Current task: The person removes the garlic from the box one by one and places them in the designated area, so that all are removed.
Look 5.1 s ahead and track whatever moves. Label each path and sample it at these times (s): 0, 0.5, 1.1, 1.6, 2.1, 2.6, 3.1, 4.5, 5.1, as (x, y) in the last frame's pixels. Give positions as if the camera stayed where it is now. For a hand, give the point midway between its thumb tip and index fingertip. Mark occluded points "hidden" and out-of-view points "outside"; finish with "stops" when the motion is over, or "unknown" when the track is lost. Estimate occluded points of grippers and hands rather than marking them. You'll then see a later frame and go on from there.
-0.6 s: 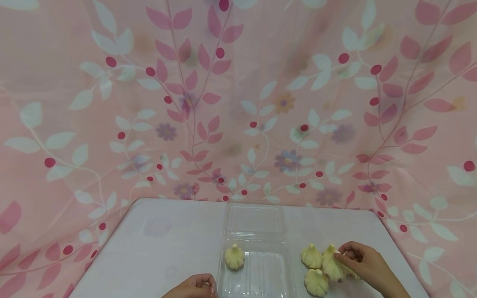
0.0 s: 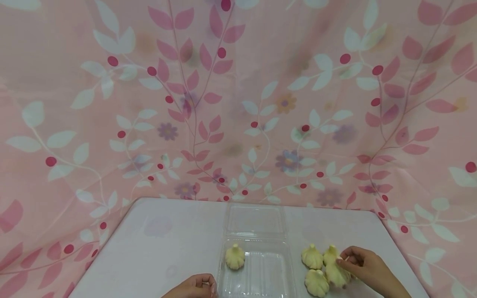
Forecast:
pale garlic bulb: (338, 274) (341, 278) (342, 282) stops
right hand: (338, 261) (341, 265) (342, 271) (342, 272) (340, 271) (342, 268) (339, 263) (313, 255) (304, 251)

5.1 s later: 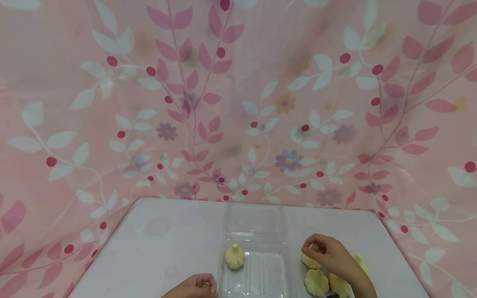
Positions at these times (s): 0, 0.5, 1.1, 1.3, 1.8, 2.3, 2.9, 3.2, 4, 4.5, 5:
right hand: (304, 251) (296, 250) (286, 249) (283, 249) (277, 250) (271, 249) (263, 249) (260, 249) (252, 248) (249, 247) (246, 245)

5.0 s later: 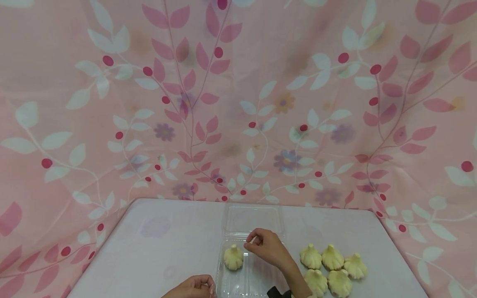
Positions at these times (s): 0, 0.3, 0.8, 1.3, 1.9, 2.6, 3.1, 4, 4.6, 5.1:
pale garlic bulb: (233, 258) (233, 258) (233, 258) (233, 258) (233, 258) (232, 260) (234, 259) (240, 253) (248, 248) (255, 246)
right hand: (245, 246) (243, 245) (238, 247) (234, 248) (232, 251) (233, 251) (235, 250) (243, 245) (252, 239) (259, 237)

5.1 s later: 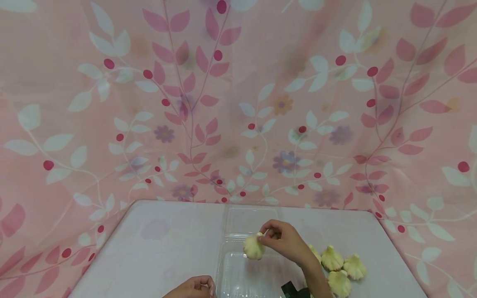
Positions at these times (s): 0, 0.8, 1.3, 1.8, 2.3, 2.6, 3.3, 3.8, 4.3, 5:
pale garlic bulb: (254, 247) (269, 246) (278, 245) (288, 244) (296, 243) (300, 242) (315, 242) (325, 243) (332, 246) (341, 251)
right hand: (258, 238) (272, 237) (282, 236) (292, 235) (301, 235) (306, 233) (322, 233) (333, 234) (341, 236) (349, 240)

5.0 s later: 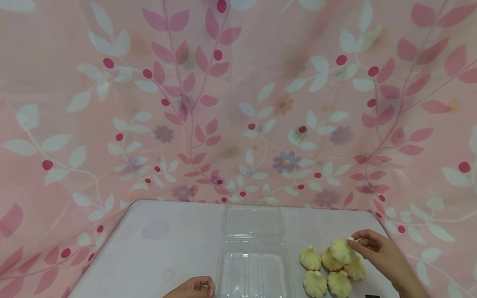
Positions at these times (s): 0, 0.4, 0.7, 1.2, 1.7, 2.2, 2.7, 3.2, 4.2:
pale garlic bulb: (341, 252) (349, 255) (355, 259) (362, 267) (366, 275) (366, 281) (365, 285) (364, 288) (363, 289)
right hand: (350, 240) (356, 244) (361, 247) (370, 254) (372, 263) (372, 269) (369, 274) (366, 279) (366, 279)

